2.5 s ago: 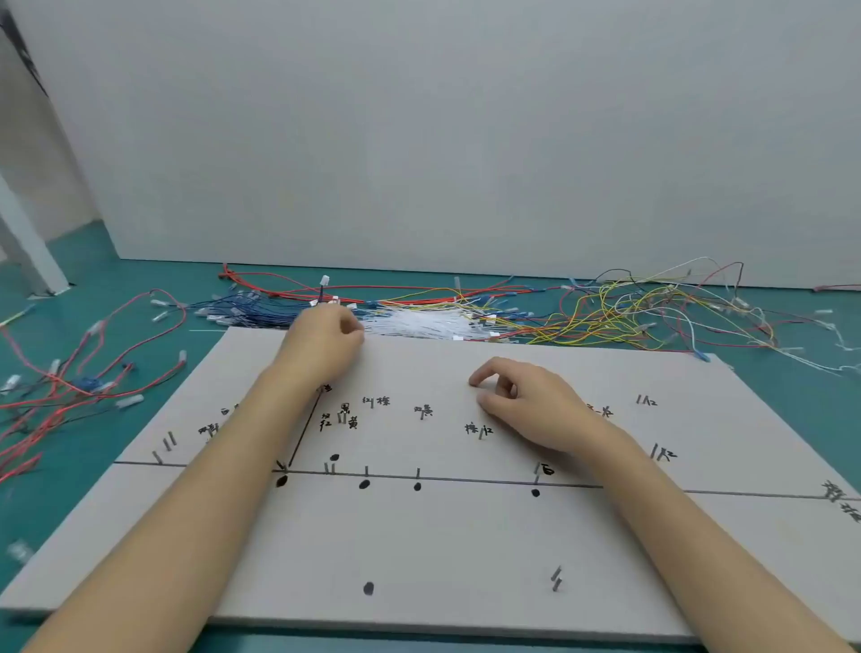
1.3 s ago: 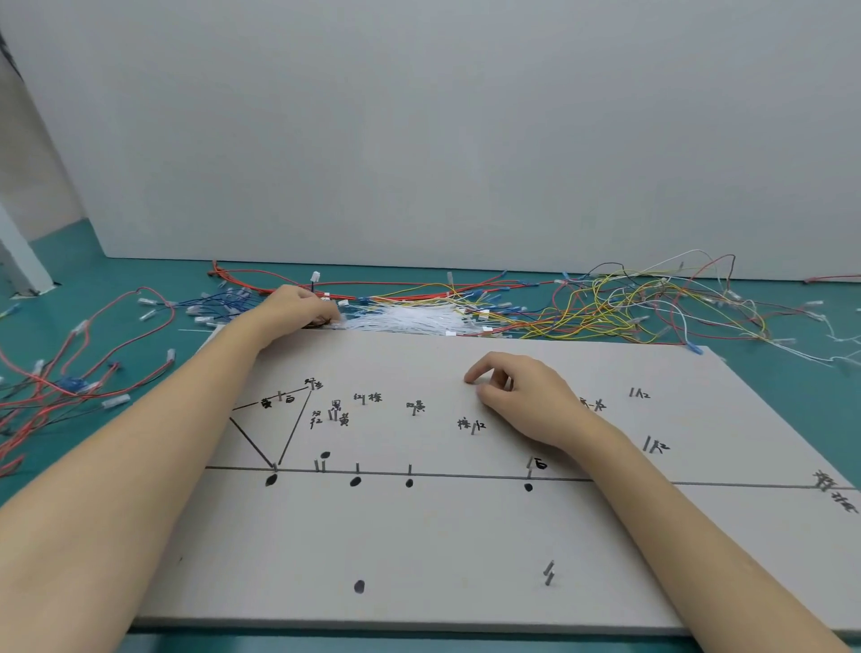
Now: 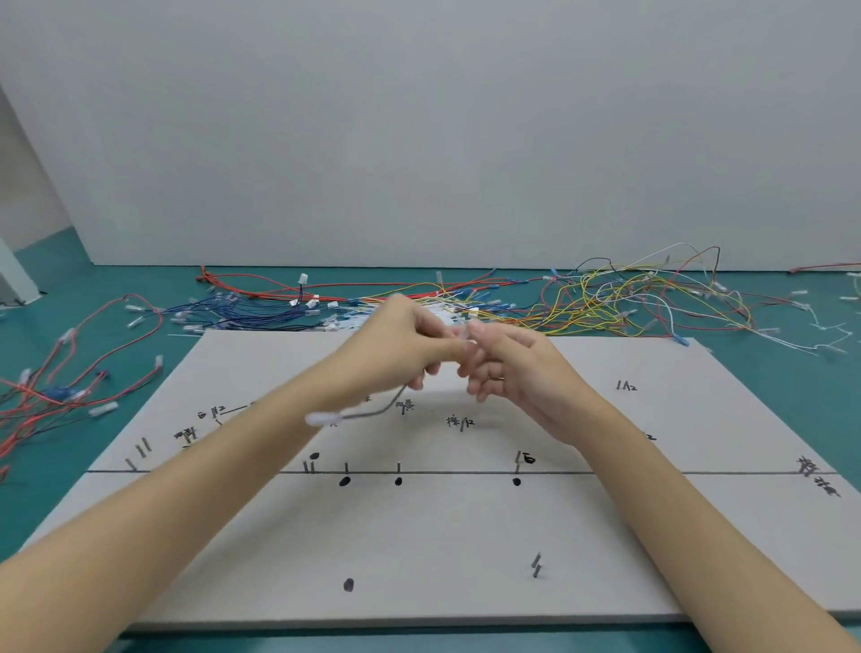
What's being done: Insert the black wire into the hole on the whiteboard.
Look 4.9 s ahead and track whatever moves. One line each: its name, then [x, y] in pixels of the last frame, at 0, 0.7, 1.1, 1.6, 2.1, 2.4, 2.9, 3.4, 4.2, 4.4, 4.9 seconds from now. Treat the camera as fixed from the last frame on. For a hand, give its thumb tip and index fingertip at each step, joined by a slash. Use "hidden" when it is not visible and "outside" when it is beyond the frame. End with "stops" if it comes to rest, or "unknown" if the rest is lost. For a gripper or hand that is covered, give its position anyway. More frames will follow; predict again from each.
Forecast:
black wire: [398, 396] [560, 397] [541, 529] [521, 547] [532, 546] [557, 538] [575, 512] [517, 424] [468, 350] [459, 341] [406, 391]
left hand: [470, 346]/[458, 365] [371, 397]/[334, 403] [366, 385]/[330, 408] [361, 380]/[328, 403] [362, 382]/[333, 405] [390, 375]/[363, 397] [407, 364]/[379, 382] [529, 404]/[556, 450] [422, 367]/[436, 381] [399, 354]/[414, 357] [349, 421]/[360, 427]
right hand: [465, 324]/[449, 348] [510, 359]/[541, 377] [493, 420]/[544, 439] [524, 443]/[542, 454] [530, 447]/[546, 453] [557, 436]/[573, 445] [528, 378]/[572, 426] [504, 296]/[518, 350] [529, 320]/[521, 321] [527, 316]/[519, 322] [464, 343]/[459, 347]

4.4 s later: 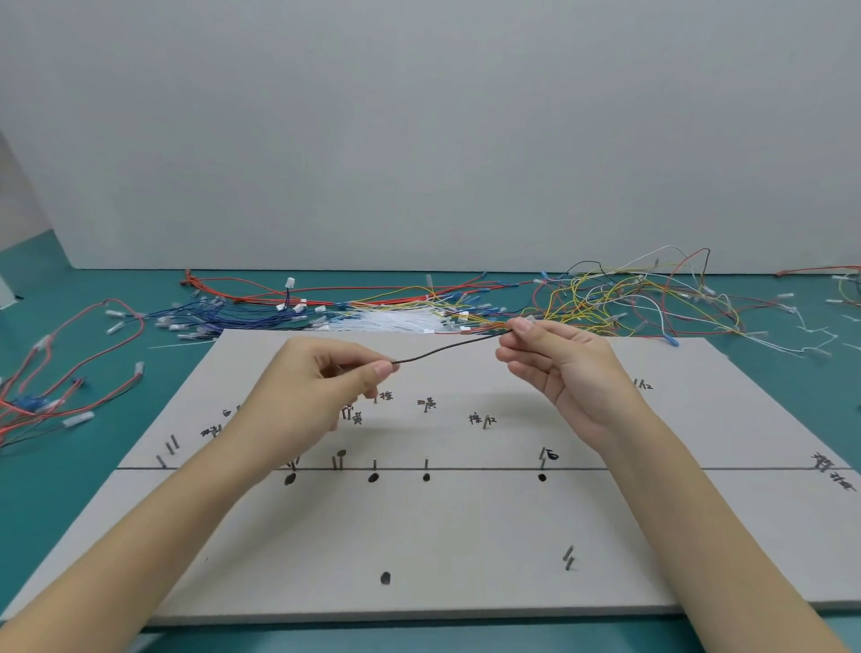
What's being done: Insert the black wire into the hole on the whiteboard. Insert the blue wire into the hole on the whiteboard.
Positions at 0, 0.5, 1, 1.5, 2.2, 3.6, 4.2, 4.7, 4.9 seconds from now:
black wire: [447, 347] [393, 398] [343, 477] [337, 473] [328, 486] [325, 502] stops
left hand: [385, 361]/[400, 364] [333, 430]/[344, 437] [323, 513]/[336, 507] [282, 531]/[307, 524] [294, 536]/[320, 524] [376, 398]/[382, 372] [374, 405]/[381, 390] [373, 407]/[380, 395] [373, 407]/[380, 397]
right hand: [515, 322]/[508, 327] [452, 349]/[447, 352] [343, 392]/[349, 399] [344, 397]/[350, 403] [346, 398]/[350, 400] [501, 320]/[491, 310] [502, 322]/[505, 333] [513, 324]/[505, 327] [510, 324]/[503, 329]

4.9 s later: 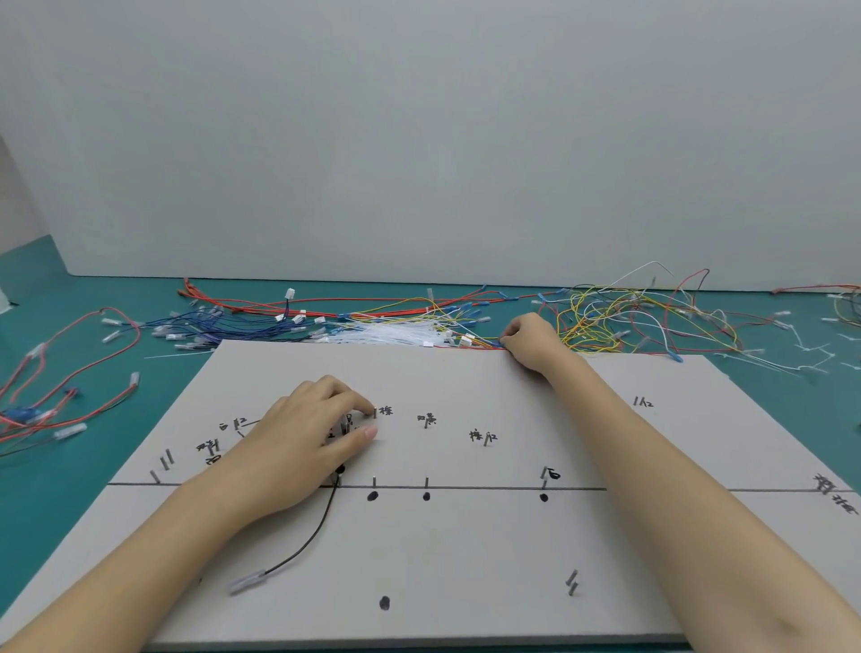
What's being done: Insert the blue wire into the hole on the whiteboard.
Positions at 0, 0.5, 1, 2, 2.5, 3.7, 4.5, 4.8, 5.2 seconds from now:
blue two-strand wire: hidden hidden hidden hidden hidden [240, 277] [186, 172] [279, 308] [278, 382]
yellow and multicolored wire bunch: [562, 326] [563, 320] [574, 310] [557, 322] [554, 310] [567, 325] stops
left hand: [373, 422]/[380, 411] [373, 417]/[380, 413] [373, 417]/[380, 413] [373, 418]/[380, 412] [373, 418]/[380, 414] [232, 229]/[249, 248] [145, 63]/[167, 68] [341, 229]/[357, 239] [383, 326]/[381, 356]
right hand: [510, 338]/[503, 343] [526, 309]/[514, 308] [537, 292]/[540, 282] [478, 322]/[478, 323] [482, 304]/[482, 305] [489, 315]/[481, 319] [480, 297]/[462, 297] [422, 261]/[410, 266] [395, 293]/[384, 309]

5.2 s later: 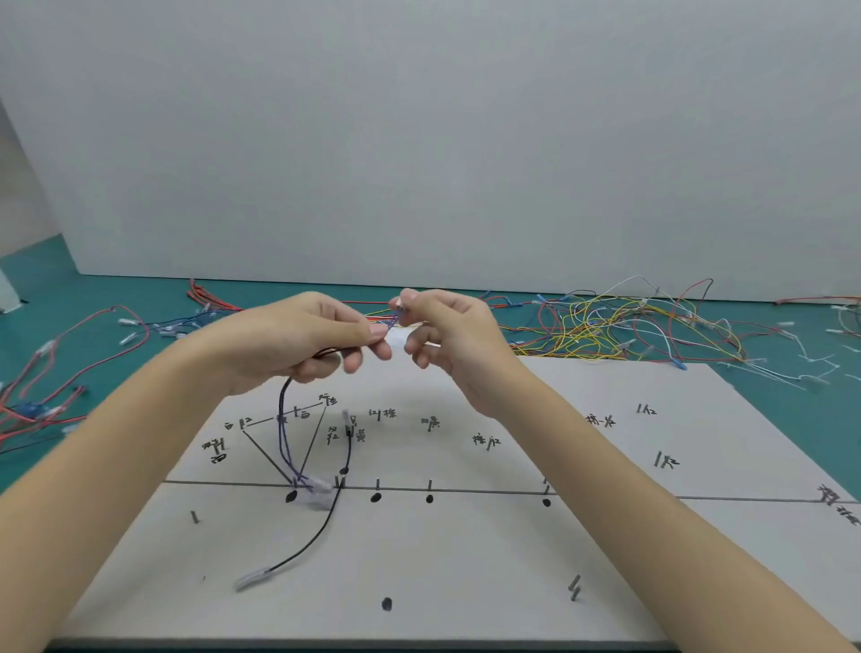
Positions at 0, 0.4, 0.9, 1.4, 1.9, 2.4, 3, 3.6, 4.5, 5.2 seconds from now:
blue two-strand wire: [285, 382] [140, 411] [151, 450] [222, 464] [281, 453] [318, 438] [341, 386] [364, 427] [391, 454] [383, 451]
marked whiteboard with pegs: [486, 475] [486, 475] [485, 475] [539, 478] [595, 469] stops
left hand: [390, 328]/[388, 359] [247, 395]/[195, 414] [238, 408]/[204, 432] [282, 408]/[269, 426] [367, 397]/[334, 419] [408, 393]/[338, 389] [369, 383]/[370, 391] [376, 424]/[391, 418] [394, 452]/[408, 450] [386, 453]/[399, 450]
right hand: [402, 297]/[391, 312] [419, 414]/[465, 429] [427, 416]/[455, 424] [473, 418]/[502, 424] [527, 413]/[553, 419] [408, 377]/[389, 404] [467, 345]/[466, 368] [480, 341]/[463, 333] [469, 341]/[456, 337] [480, 342]/[461, 331]

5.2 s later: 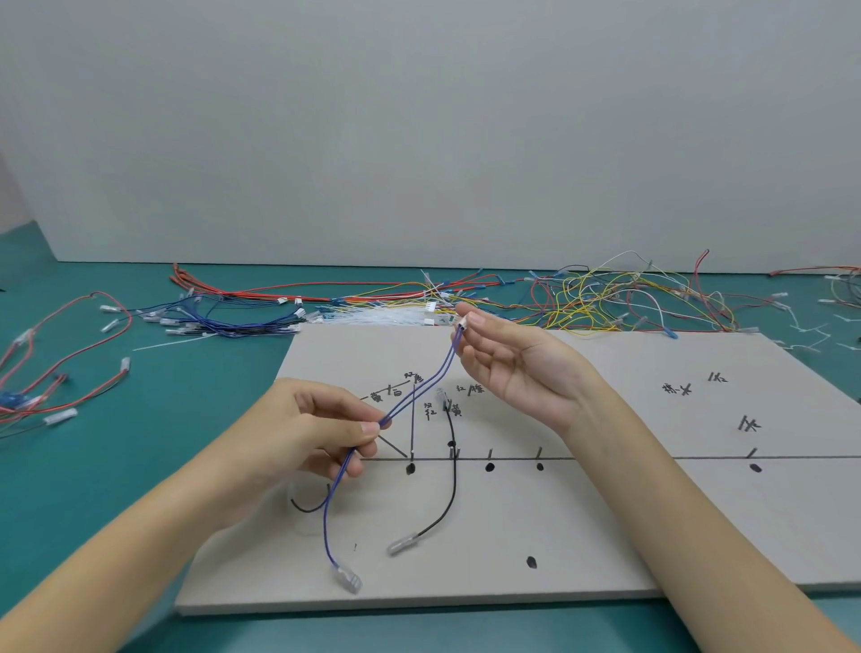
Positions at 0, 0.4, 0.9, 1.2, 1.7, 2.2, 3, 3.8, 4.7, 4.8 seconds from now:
blue two-strand wire: [373, 431] [371, 432] [378, 465] [374, 459] [377, 461] [383, 463] [398, 471] [403, 460] stops
left hand: [376, 433]/[389, 429] [381, 430]/[394, 425] [389, 457]/[397, 462] [382, 451]/[392, 455] [388, 452]/[396, 456] [397, 449]/[405, 454] [394, 468]/[404, 475] [318, 405]/[327, 410] [312, 418]/[339, 417] [308, 421]/[342, 419]
right hand: [469, 318]/[450, 308] [468, 319]/[455, 310] [413, 357]/[407, 345] [415, 361]/[407, 352] [419, 364]/[408, 355] [419, 364]/[411, 369] [414, 362]/[410, 373] [414, 360]/[408, 371] stops

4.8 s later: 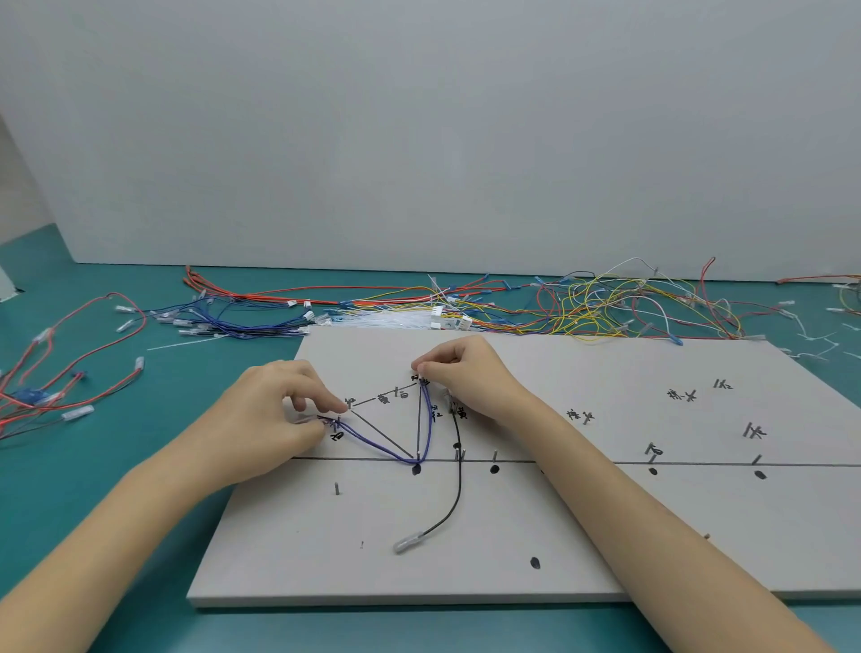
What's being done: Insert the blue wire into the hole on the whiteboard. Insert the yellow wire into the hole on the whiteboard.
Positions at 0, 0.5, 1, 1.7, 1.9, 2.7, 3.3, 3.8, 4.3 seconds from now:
left hand: [315, 421]/[349, 420] [346, 425]/[353, 426] [347, 421]/[354, 425] [350, 413]/[356, 424] [350, 414]/[356, 423] [372, 393]/[363, 390] [319, 308]/[329, 291] [330, 303]/[336, 299] [356, 301]/[343, 317]
right hand: [419, 363]/[410, 368] [417, 362]/[411, 367] [416, 364]/[409, 368] [428, 367]/[412, 370] [430, 365]/[412, 369] [463, 351]/[466, 329] [471, 348]/[468, 343] stops

